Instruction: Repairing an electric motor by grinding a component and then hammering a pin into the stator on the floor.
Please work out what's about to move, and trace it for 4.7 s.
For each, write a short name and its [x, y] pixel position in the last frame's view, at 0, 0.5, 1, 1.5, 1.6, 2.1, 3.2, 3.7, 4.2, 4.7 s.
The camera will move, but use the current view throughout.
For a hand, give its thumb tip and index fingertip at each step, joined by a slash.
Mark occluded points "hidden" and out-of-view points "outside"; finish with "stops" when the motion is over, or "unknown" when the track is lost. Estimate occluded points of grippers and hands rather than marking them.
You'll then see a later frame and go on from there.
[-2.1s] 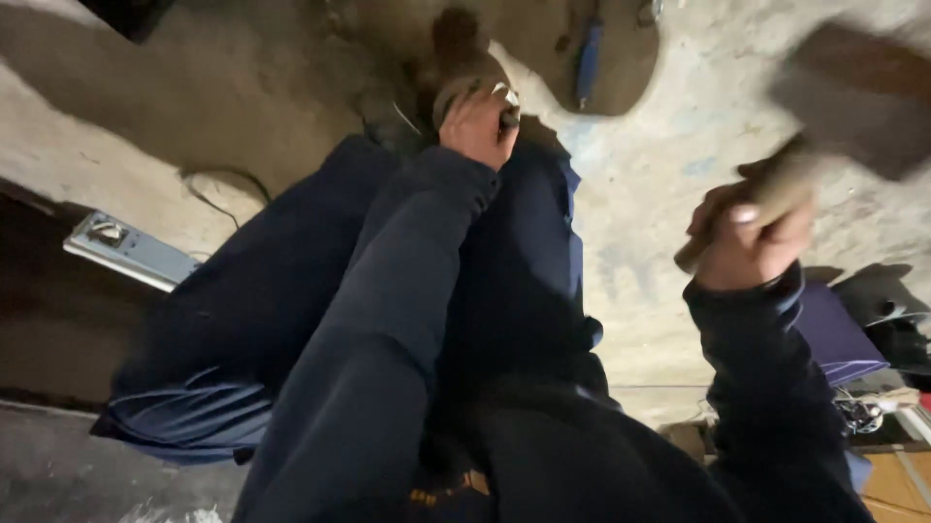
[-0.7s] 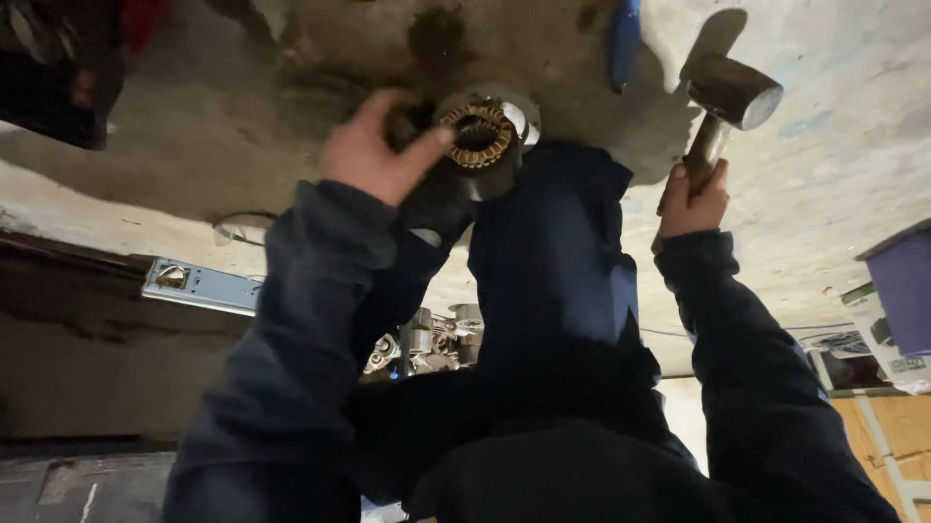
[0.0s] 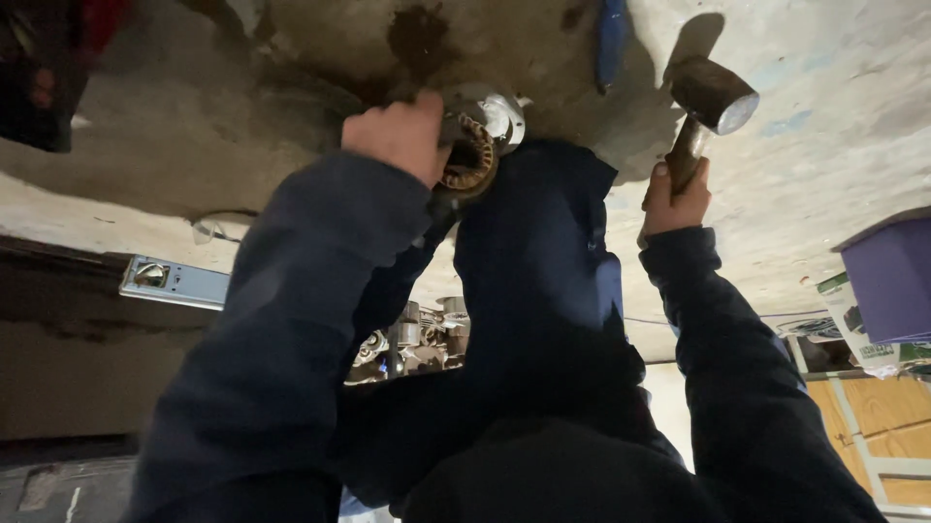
sledge hammer with wooden handle: [695, 131] [698, 130] [691, 130] [696, 126] [700, 121] [581, 153] [701, 116] [531, 167] [534, 140] [746, 75]
steel chisel punch: hidden [430, 114] [479, 123] [492, 129] [483, 135] [448, 129] [468, 140] [474, 158] [481, 176] [488, 195]
left hand: [448, 146]/[427, 108] [446, 128]/[452, 99] [484, 131]/[486, 99] [491, 137]/[489, 108] [488, 138]/[481, 110] [453, 131]/[434, 111] [476, 136]/[461, 117] [467, 127]/[447, 109] [466, 121]/[438, 89] [493, 178]/[482, 162]
right hand: [662, 165]/[670, 160] [663, 164]/[671, 159] [658, 162]/[667, 160] [663, 165]/[670, 163] [666, 170]/[673, 166] [593, 229]/[601, 180] [659, 204]/[654, 192] [541, 244]/[556, 200] [529, 227]/[529, 187] [688, 151]/[686, 144]

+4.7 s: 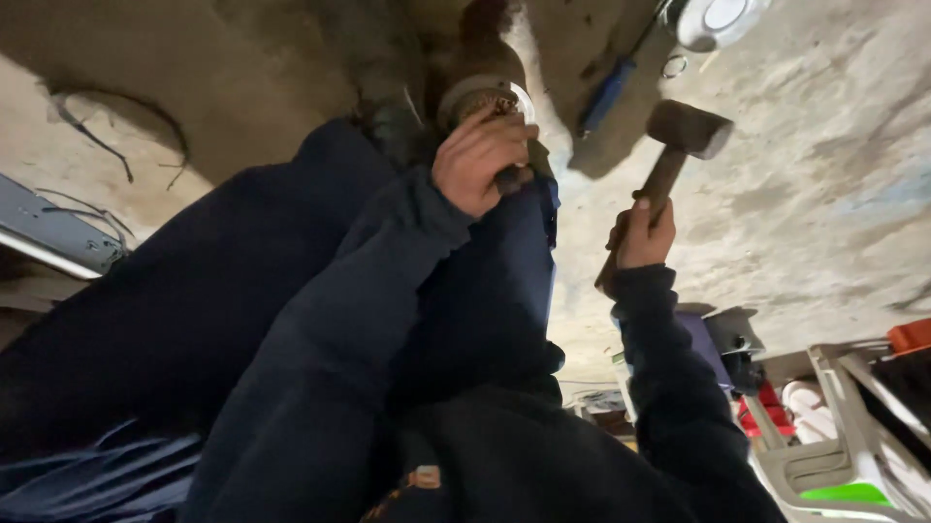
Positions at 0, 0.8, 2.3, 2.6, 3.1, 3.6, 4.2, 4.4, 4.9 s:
sledge hammer with wooden handle: [669, 166] [654, 183] stops
steel chisel punch: [509, 177] hidden [443, 151] [450, 156] [437, 154] [446, 127] [479, 56] [475, 58] [466, 62]
motor stator with copper windings: [495, 116] [493, 143] [485, 164] [495, 165] [490, 162] [496, 142] [497, 135] [490, 131] [493, 125]
left hand: [519, 164]/[517, 147] [480, 124]/[453, 106] [470, 168]/[445, 152] [476, 177]/[447, 151] [470, 174]/[453, 157] [465, 143]/[450, 138] [464, 74]/[458, 56] [458, 87]/[471, 61] [481, 86]/[493, 68]
right hand: [641, 198]/[632, 197] [584, 205]/[613, 180] [496, 194]/[515, 128] [510, 182]/[520, 129] [505, 186]/[518, 122] [504, 173]/[522, 138] [475, 181]/[533, 129] [462, 175]/[520, 118] [467, 171]/[522, 117]

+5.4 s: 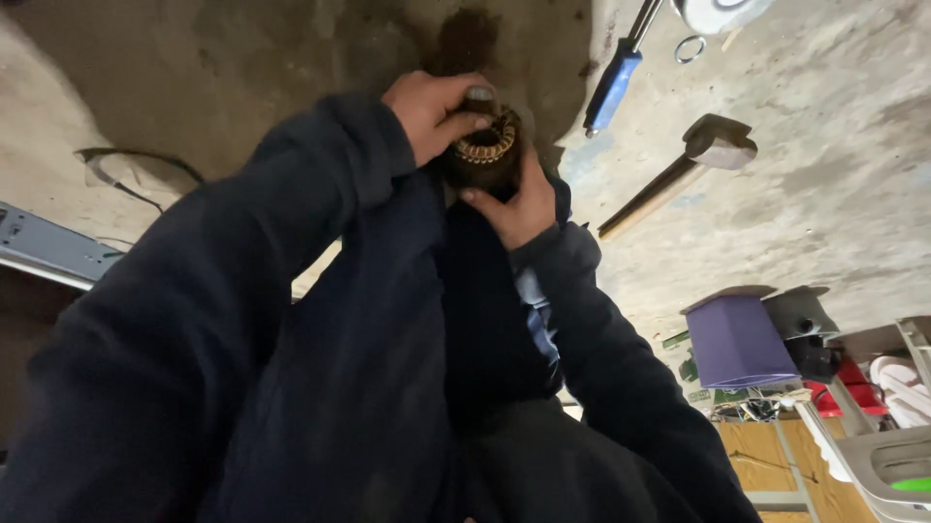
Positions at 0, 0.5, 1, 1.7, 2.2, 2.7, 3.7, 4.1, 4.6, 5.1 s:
steel chisel punch: [479, 100] [486, 119] [484, 127] [489, 117] [498, 93] [504, 132] [497, 139] [503, 160] [480, 108] [499, 89]
motor stator with copper windings: [486, 148] [493, 146] [497, 152] [489, 170] [489, 170] [489, 170] [492, 176] [502, 167] [504, 154] [496, 148]
left hand: [484, 117]/[494, 95] [486, 133]/[499, 111] [483, 139]/[497, 116] [490, 128]/[492, 94] [498, 120]/[500, 86] [503, 142]/[510, 115] [496, 148]/[506, 123] [497, 160]/[514, 138] [490, 130]/[507, 111] [507, 114]/[519, 94]
right hand: [466, 190]/[517, 123] [463, 193]/[515, 117] [490, 205]/[535, 139] [650, 188]/[686, 188] [649, 185]/[689, 182] [648, 187]/[684, 181] [464, 192]/[531, 129] [463, 188]/[535, 132] [459, 187]/[538, 133] [452, 198]/[527, 134]

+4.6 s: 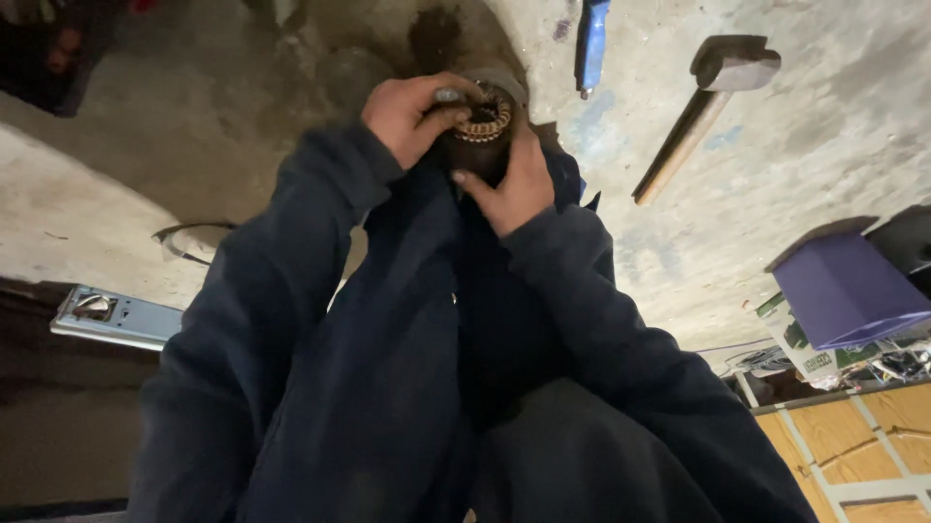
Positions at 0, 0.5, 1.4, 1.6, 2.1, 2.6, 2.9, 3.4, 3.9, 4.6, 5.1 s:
steel chisel punch: [449, 97] [460, 73] [488, 112] [485, 108] [487, 111] [494, 104] [474, 101] [507, 106] [522, 83] [504, 121] [501, 125]
motor stator with copper windings: [479, 131] [474, 130] [484, 138] [487, 139] [495, 142] [497, 136] [477, 129] [492, 136] [498, 132] [496, 133] [499, 151]
left hand: [465, 116]/[477, 93] [474, 93]/[482, 72] [484, 120]/[492, 100] [486, 117]/[493, 96] [486, 120]/[495, 97] [502, 117]/[506, 103] [488, 111]/[487, 99] [505, 116]/[515, 111] [519, 103]/[531, 100] [504, 126]/[512, 119] [504, 139]/[514, 127]
right hand: [458, 182]/[519, 108] [456, 195]/[511, 114] [455, 192]/[513, 110] [456, 189]/[514, 110] [447, 176]/[512, 116] [433, 168]/[507, 123] [416, 157]/[496, 122] [419, 151]/[492, 140] [425, 163]/[505, 137] [425, 172]/[504, 137] [424, 169]/[498, 141]

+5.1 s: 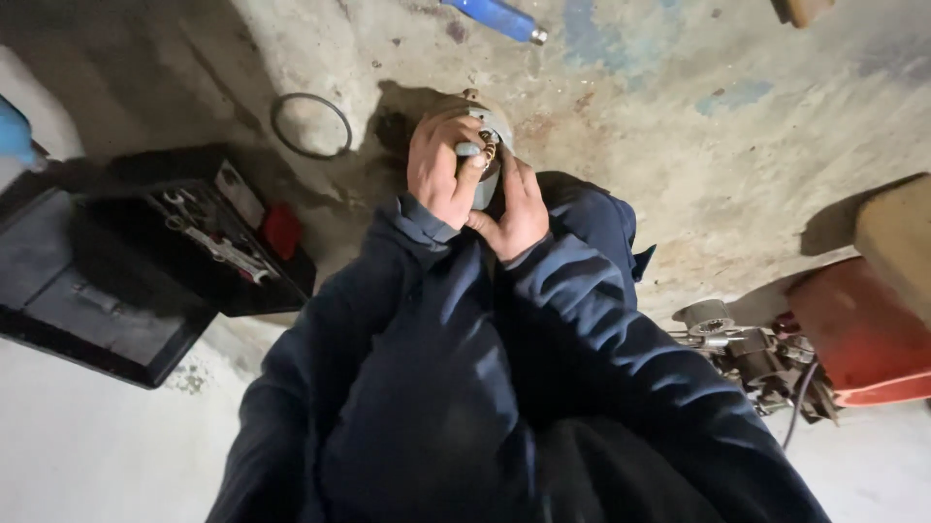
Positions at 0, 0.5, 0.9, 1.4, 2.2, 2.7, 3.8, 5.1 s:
sledge hammer with wooden handle: [807, 10] [807, 10] [807, 10] [807, 10] [807, 10] [807, 10] [807, 10] outside
steel chisel punch: [467, 150] [468, 144] [481, 136] [518, 190] [533, 152] [526, 156] [477, 164] [475, 134]
motor stator with copper windings: [484, 169] [487, 163] [490, 182] [441, 207] [462, 173] [460, 167] [461, 166] [487, 168]
left hand: [482, 155]/[479, 141] [486, 144]/[476, 111] [481, 141]/[473, 112] [455, 216]/[425, 162] [479, 209]/[443, 128] [439, 214]/[434, 125] [445, 212]/[441, 122] [488, 137]/[473, 90]
right hand: [459, 218]/[508, 142] [468, 214]/[508, 144] [463, 154]/[473, 122] [583, 230]/[586, 197] [557, 180]/[567, 140] [516, 164]/[527, 144] [474, 165]/[468, 146] outside

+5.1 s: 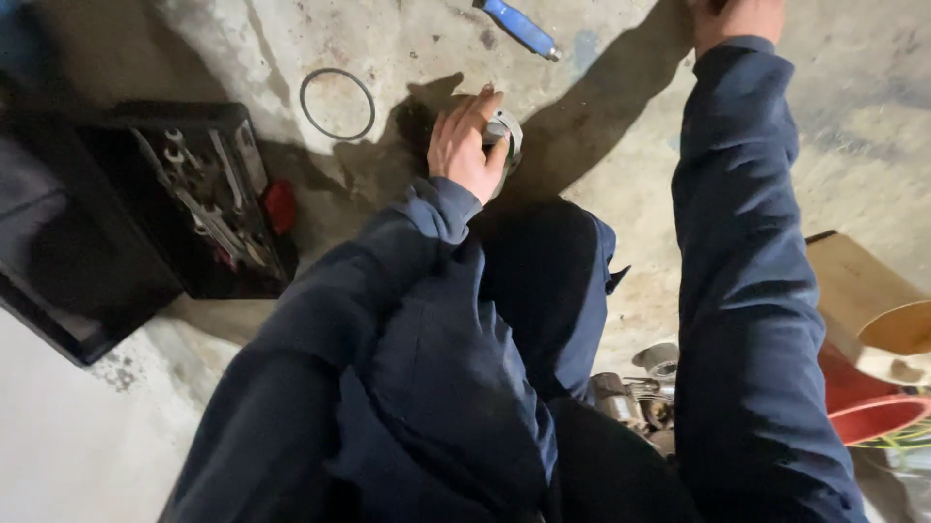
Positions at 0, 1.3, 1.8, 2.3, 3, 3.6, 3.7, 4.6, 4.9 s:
sledge hammer with wooden handle: [717, 6] [598, 150] [670, 62] [691, 64] [690, 82] [689, 99] [686, 106] [689, 127] [697, 118]
steel chisel punch: [493, 132] [513, 133] [503, 139] [499, 136] [490, 135] [489, 158] [492, 159] [482, 153] [475, 156]
left hand: [504, 137]/[498, 94] [513, 141]/[503, 95] [513, 146]/[505, 114] [509, 143]/[504, 118] [502, 150]/[497, 127] [507, 157]/[505, 146] [508, 159]/[503, 150] [497, 139]/[486, 141] [492, 140]/[483, 146]
right hand: [696, 12]/outside [604, 195]/[634, 161] [652, 103]/[669, 110] [689, 88]/[669, 106] [712, 91]/[667, 102] [712, 91]/[668, 94] [711, 90]/[664, 103] [702, 101]/[666, 113] [705, 101]/[671, 112]

